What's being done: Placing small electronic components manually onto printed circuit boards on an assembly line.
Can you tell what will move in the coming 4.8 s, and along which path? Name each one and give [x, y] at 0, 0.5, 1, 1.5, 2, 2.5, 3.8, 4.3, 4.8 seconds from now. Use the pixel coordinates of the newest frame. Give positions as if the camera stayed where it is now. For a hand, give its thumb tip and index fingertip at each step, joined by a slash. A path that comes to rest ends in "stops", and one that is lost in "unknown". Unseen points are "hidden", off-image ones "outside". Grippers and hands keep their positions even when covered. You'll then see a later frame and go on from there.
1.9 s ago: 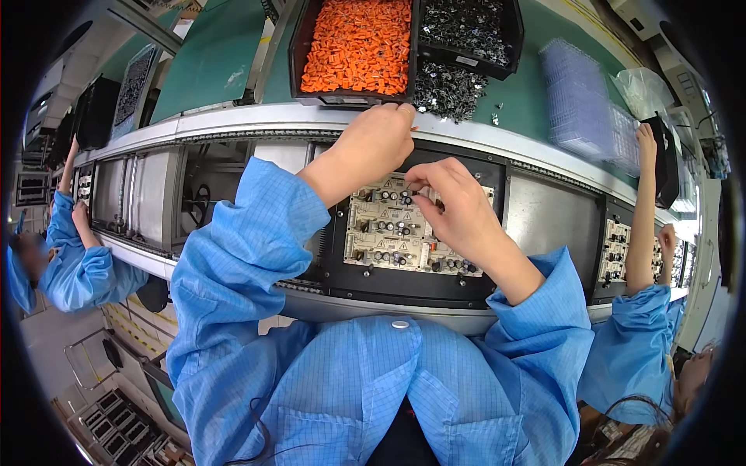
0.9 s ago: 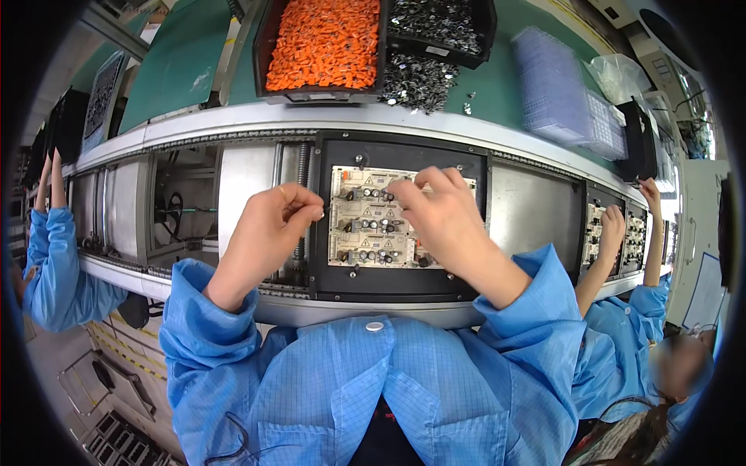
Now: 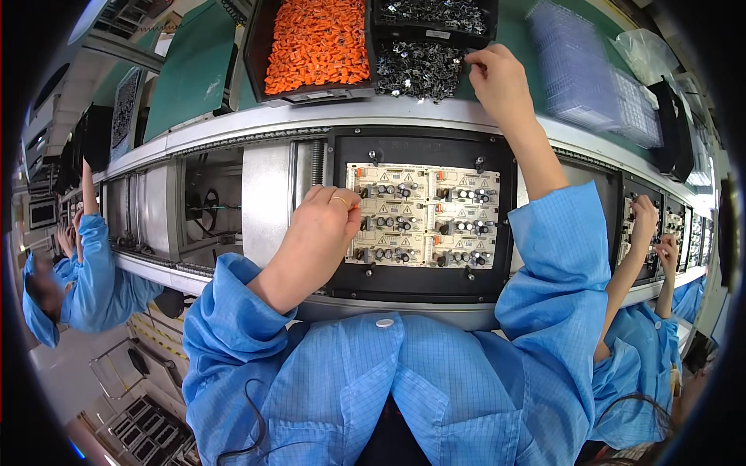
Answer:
black pallet with circuit board panel: [421, 216] [421, 216] [421, 216] [421, 216] [421, 216] [421, 216] [438, 203] [527, 219] [567, 236]
small orange component: [354, 206] [357, 205] [368, 201] [368, 201] [368, 201] [368, 201] [368, 201] [368, 201] hidden
small black and silver component: [465, 58] [484, 82] [421, 230] [417, 230] [423, 229] [432, 215] [432, 215] hidden hidden
left hand: [355, 214]/[355, 204] [356, 212]/[358, 204] [326, 36]/[317, 26] [307, 25]/[307, 26] [314, 34]/[314, 32] [363, 244]/[365, 232] [326, 219]/[337, 210] [422, 225]/[448, 211] [436, 256]/[458, 244]
right hand: [476, 67]/[469, 54] [495, 88]/[489, 75] [437, 240]/[426, 231] [429, 241]/[421, 228] [433, 237]/[429, 226] [471, 220]/[472, 203] [468, 238]/[457, 228] [410, 297]/[407, 286] [412, 265]/[418, 233]

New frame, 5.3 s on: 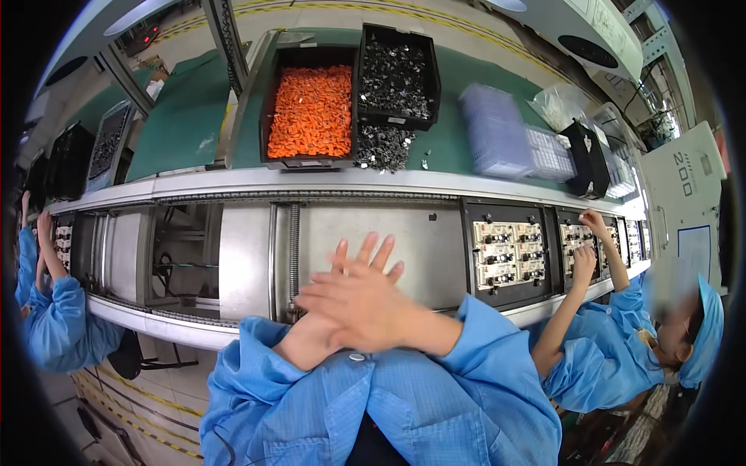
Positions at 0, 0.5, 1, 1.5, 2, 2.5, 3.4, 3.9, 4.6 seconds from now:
left hand: [356, 317]/[374, 296] [263, 333]/[248, 318] [261, 332]/[246, 319] [261, 331]/[249, 317] [261, 325]/[272, 320] [259, 327]/[271, 325] unknown
right hand: [328, 333]/[305, 299] [422, 147]/[416, 134] [420, 145]/[411, 133] [437, 153]/[439, 140] [428, 159]/[428, 150] [443, 149]/[439, 144] [477, 243]/[464, 235] [478, 236]/[469, 229] [490, 230]/[482, 228]

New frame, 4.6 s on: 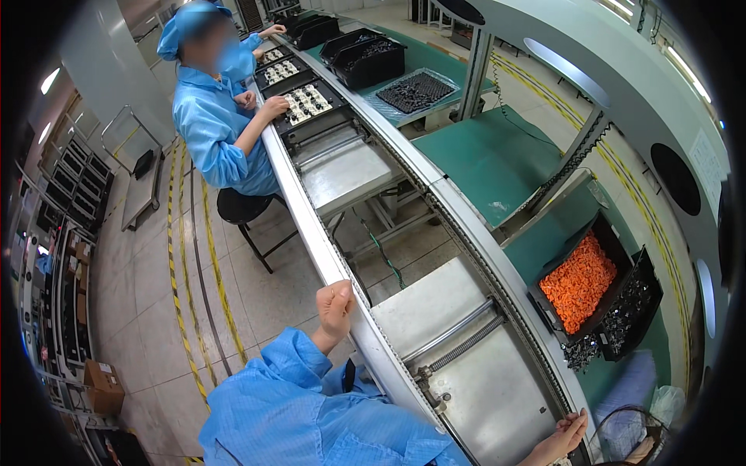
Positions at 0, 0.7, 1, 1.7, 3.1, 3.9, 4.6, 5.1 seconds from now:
black pallet with circuit board panel: [305, 104] [305, 104] [305, 104] [305, 104] [401, 250] [476, 354] [473, 348] [473, 348]
small black and silver component: hidden hidden hidden hidden hidden [551, 419] [547, 397] [545, 365]
left hand: [343, 288]/[345, 311] outside outside [322, 160]/[305, 149] [388, 354]/[393, 324] [468, 458]/[477, 438] [585, 266]/[590, 259] [593, 250]/[593, 245]
right hand: [579, 418]/[575, 414] [589, 426]/[588, 417] [587, 425]/[588, 414] [588, 421]/[587, 413] [569, 421]/[570, 414] [556, 417]/[559, 412] [547, 400]/[553, 394] [542, 370]/[551, 361]

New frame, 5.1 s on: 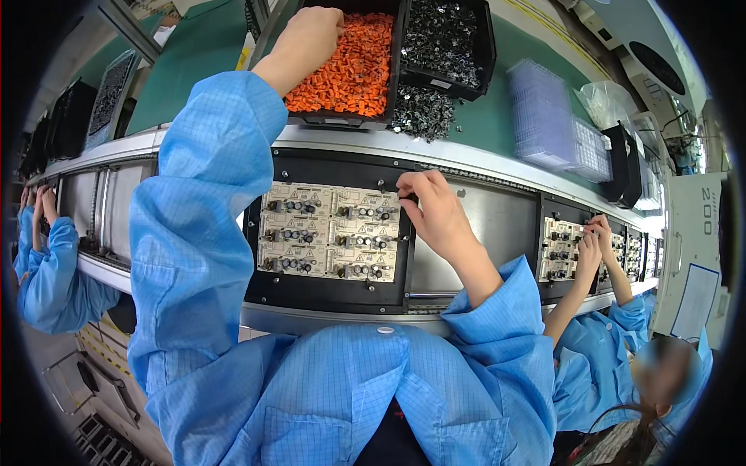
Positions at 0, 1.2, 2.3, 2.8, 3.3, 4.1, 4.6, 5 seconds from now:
small orange component: [340, 30] [347, 191] [357, 194] stops
small orange component: hidden hidden hidden hidden [365, 65] [385, 208] stops
small black and silver component: [400, 195] [480, 127] [404, 213] [408, 213] [420, 209] stops
small black and silver component: hidden hidden hidden hidden hidden [497, 172] [505, 213] [421, 247]
left hand: [338, 27]/[335, 23] [355, 197]/[355, 193] [325, 42]/[318, 39] [324, 39]/[318, 33] [349, 62]/[348, 60] [371, 219]/[370, 210] [374, 223]/[372, 216] [331, 53]/[320, 49]
right hand: [406, 200]/[403, 185] [485, 130]/[484, 121] [418, 229]/[410, 210] [422, 221]/[415, 204] [464, 97]/[472, 88] [500, 175]/[499, 163] [506, 216]/[509, 203] [433, 260]/[429, 247]

